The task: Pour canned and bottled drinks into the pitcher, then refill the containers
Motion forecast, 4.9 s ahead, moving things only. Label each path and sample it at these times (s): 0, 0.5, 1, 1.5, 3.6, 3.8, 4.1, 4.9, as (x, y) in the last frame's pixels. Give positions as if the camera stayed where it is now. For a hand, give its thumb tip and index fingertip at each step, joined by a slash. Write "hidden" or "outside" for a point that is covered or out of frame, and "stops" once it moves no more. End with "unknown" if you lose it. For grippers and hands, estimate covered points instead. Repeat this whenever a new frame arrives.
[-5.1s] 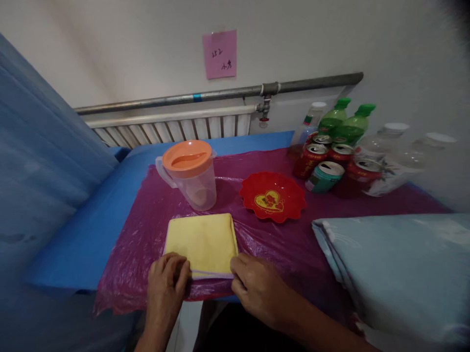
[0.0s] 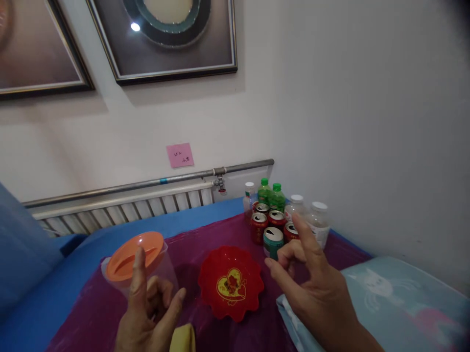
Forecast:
clear plastic pitcher: (151, 277) (151, 277) (151, 277) (112, 311) (161, 253) (162, 256) (164, 262) (198, 271)
orange pitcher lid: (135, 255) (135, 255) (135, 255) (145, 287) (337, 269) stops
red scalloped plastic plate: (231, 283) (231, 283) (231, 283) (231, 283) (228, 284) (228, 282) (230, 244) (194, 201)
left hand: (180, 286)/(136, 250) (162, 287)/(131, 256) (111, 260)/(117, 255) (116, 248)/(113, 254) (137, 230)/(135, 239) (140, 230)/(137, 240) (146, 229)/(144, 238) (178, 234)/(176, 235)
right hand: (277, 255)/(296, 210) (259, 252)/(267, 213) (147, 261)/(141, 248) (146, 279)/(127, 275) (252, 276)/(253, 272) (250, 275)/(251, 274) (253, 242)/(253, 242) (219, 201)/(222, 195)

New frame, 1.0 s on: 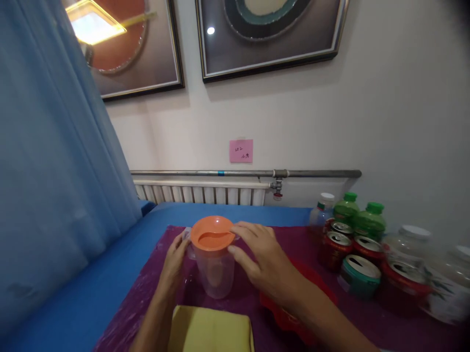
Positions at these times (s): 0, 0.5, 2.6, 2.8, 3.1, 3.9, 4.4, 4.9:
clear plastic pitcher: (215, 264) (204, 277) (226, 241) (227, 244) (230, 250) (266, 272) (267, 266) hidden
orange pitcher lid: (213, 233) (237, 270) outside stops
red scalloped plastic plate: (294, 308) (294, 308) (292, 300) (293, 297) (304, 259) (275, 202) (272, 207) (277, 210)
left hand: (192, 233)/(192, 230) (210, 226)/(204, 229) (207, 213)/(205, 221) (209, 214)/(206, 222) (216, 215)/(211, 222) (246, 229)/(241, 229) (245, 223)/(240, 228) unknown
right hand: (233, 246)/(226, 233) (245, 265)/(227, 254) (326, 305)/(326, 301) (323, 302)/(323, 301) (336, 268)/(335, 266) (307, 209)/(306, 202) (309, 225)/(312, 204) (315, 223)/(326, 201)

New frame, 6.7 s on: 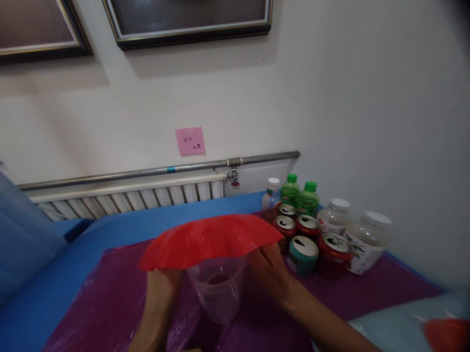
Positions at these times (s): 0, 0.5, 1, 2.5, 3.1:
red scalloped plastic plate: (211, 242) (211, 239) (212, 237) (212, 238) (207, 230)
left hand: (176, 238)/(170, 230) (183, 239)/(173, 227) (187, 239)/(176, 226) (179, 237)/(175, 227) (186, 232)/(180, 227)
right hand: (245, 228)/(228, 230) (241, 232)/(229, 230) (241, 232)/(232, 229) (243, 228)/(233, 220) (249, 229)/(237, 219)

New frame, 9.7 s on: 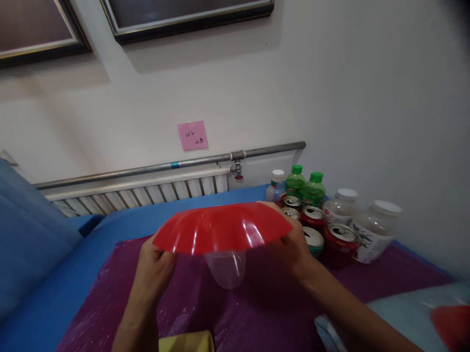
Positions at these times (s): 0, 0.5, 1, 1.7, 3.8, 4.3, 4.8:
red scalloped plastic plate: (222, 228) (235, 196) (282, 158) (273, 162) hidden (259, 184) (250, 191)
yellow cloth: (187, 342) (187, 342) (187, 342) outside (170, 281) outside outside
left hand: (183, 229)/(184, 220) (186, 232)/(183, 213) (182, 290)/(184, 278) outside (162, 263)/(155, 257) (27, 317)/(13, 325) (146, 322)/(153, 302)
right hand: (261, 216)/(247, 216) (262, 209)/(264, 219) (281, 194)/(284, 201) (280, 194)/(281, 203) unknown

